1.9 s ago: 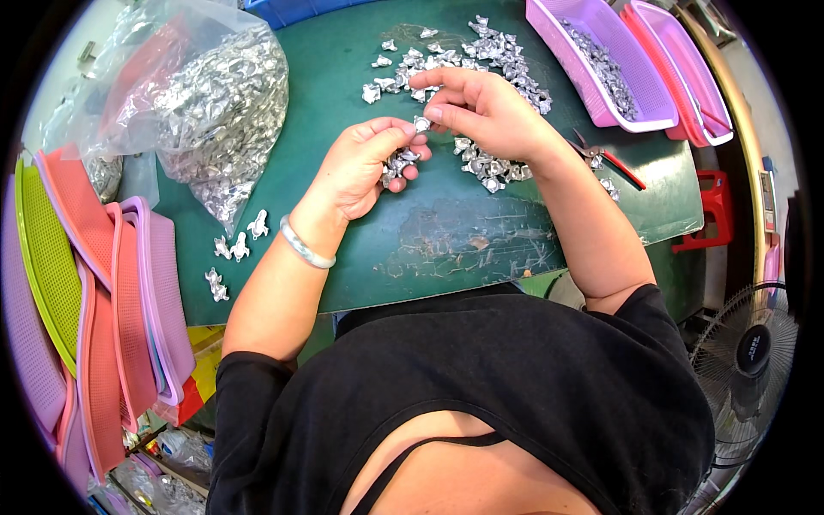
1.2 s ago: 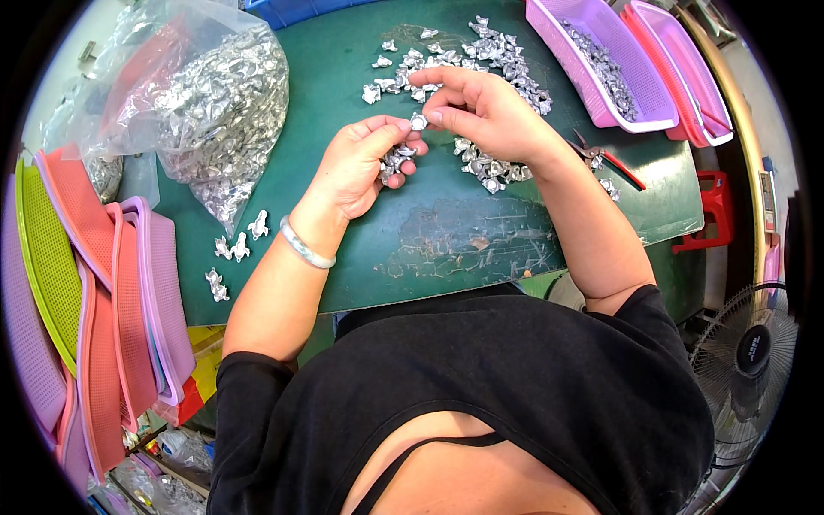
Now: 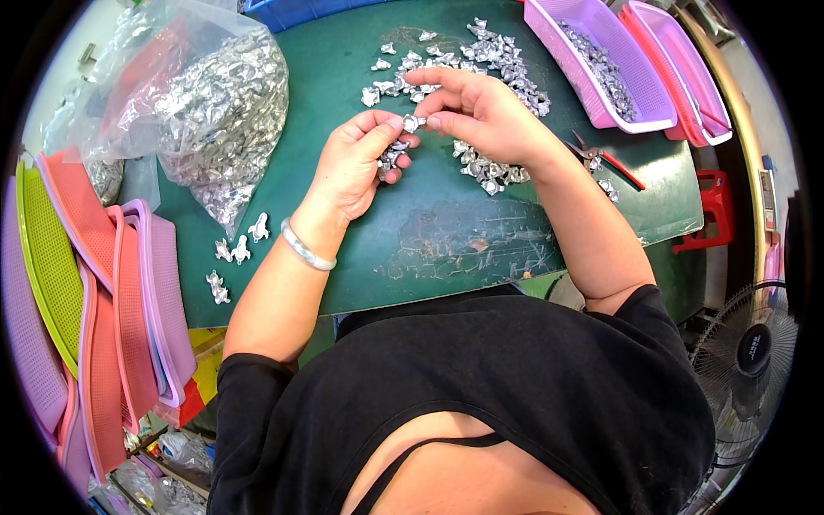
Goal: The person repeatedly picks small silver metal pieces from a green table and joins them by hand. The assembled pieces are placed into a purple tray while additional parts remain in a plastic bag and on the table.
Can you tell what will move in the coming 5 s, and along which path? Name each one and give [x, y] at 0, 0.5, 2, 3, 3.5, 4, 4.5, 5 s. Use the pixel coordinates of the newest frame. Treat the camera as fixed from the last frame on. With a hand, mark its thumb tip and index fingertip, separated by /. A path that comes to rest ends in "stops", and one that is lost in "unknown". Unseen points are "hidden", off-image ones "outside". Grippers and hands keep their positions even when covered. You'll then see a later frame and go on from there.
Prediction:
pile of silver metal pieces: [485, 66] [485, 66] [485, 66] [479, 138] [458, 140] [458, 146] [453, 159] [453, 159]
left hand: [397, 119]/[403, 126] [396, 119]/[405, 127] outside [433, 76]/[445, 67] [410, 47]/[412, 26] [381, 84]/[389, 70] [393, 113]/[394, 116] [400, 113]/[413, 125]
right hand: [432, 122]/[412, 84] [442, 118]/[410, 84] [452, 127]/[430, 97] [458, 89]/[451, 66] [457, 88]/[440, 69] [452, 116]/[425, 90] [433, 111]/[413, 83] [421, 122]/[396, 84]

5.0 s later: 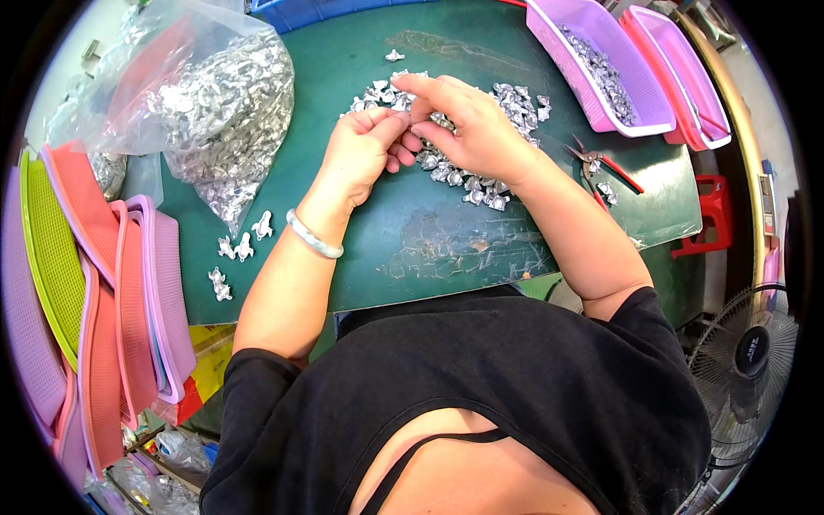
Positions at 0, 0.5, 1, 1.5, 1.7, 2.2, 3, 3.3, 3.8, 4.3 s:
small silver metal piece: [411, 118] [409, 112] [409, 114] [392, 107] [389, 108] hidden hidden hidden hidden hidden
handful of silver metal pieces: hidden hidden hidden hidden hidden hidden [390, 150] [386, 148] [381, 140] [372, 145]
left hand: [405, 115]/[417, 127] [395, 113]/[412, 126] [394, 114]/[409, 132] [384, 103]/[393, 111] [374, 104]/[381, 103] [387, 111]/[391, 109] [404, 114]/[415, 130] [400, 114]/[411, 129] [386, 108]/[395, 120] [382, 113]/[388, 117]
right hand: [425, 124]/[401, 87] [431, 115]/[417, 74] [429, 117]/[417, 77] [442, 112]/[422, 74] [436, 126]/[411, 93] [427, 122]/[401, 96] [429, 108]/[417, 67] [433, 107]/[419, 67] [431, 133]/[405, 96] [425, 126]/[405, 96]

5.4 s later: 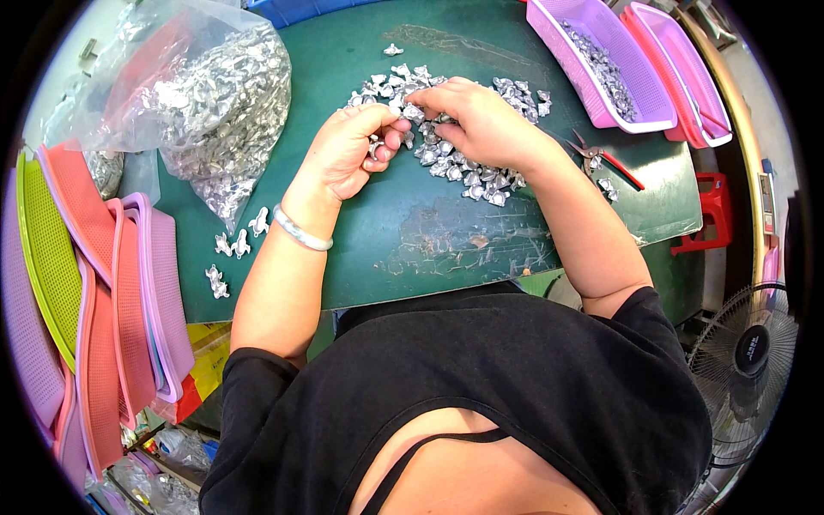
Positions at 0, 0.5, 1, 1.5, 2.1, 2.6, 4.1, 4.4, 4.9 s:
handful of silver metal pieces: [375, 147] [375, 137] [369, 135] [378, 130] [382, 139] [385, 146] hidden hidden hidden
small silver metal piece: hidden hidden hidden [419, 118] [416, 121] [417, 123] [533, 35] [488, 54] hidden
left hand: [395, 111]/[403, 125] [384, 107]/[395, 111] [376, 105]/[389, 103] [417, 120]/[420, 112] [405, 109]/[407, 112] [405, 112]/[406, 117] [405, 134]/[402, 134] [401, 131]/[401, 132] [391, 119]/[389, 123]
right hand: [444, 125]/[413, 96] [441, 117]/[416, 95] [431, 125]/[402, 106] [428, 118]/[410, 79] [425, 120]/[412, 75] [424, 114]/[413, 77] [544, 30]/[533, 11] [497, 52]/[487, 36] outside

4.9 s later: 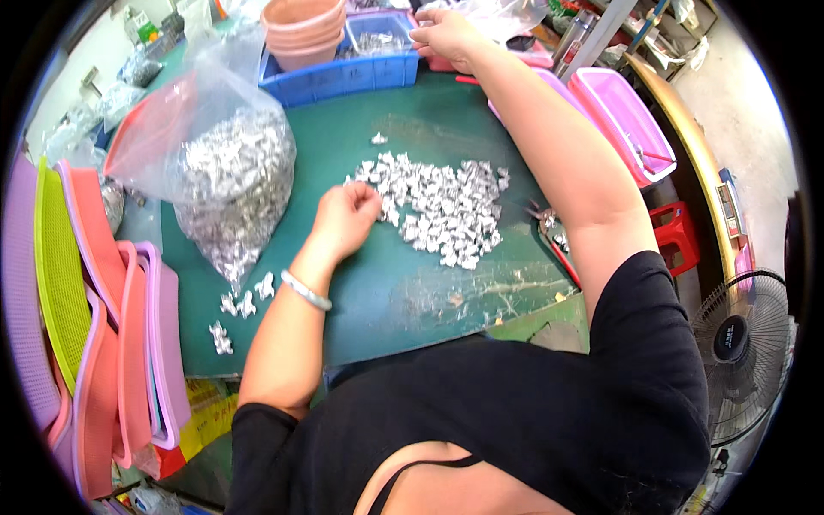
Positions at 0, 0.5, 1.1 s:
left hand: [377, 201]/[376, 204] [370, 195]/[371, 200] [396, 205]/[396, 222]
right hand: [407, 32]/[410, 21] [398, 214]/[383, 195] [403, 208]/[385, 179]

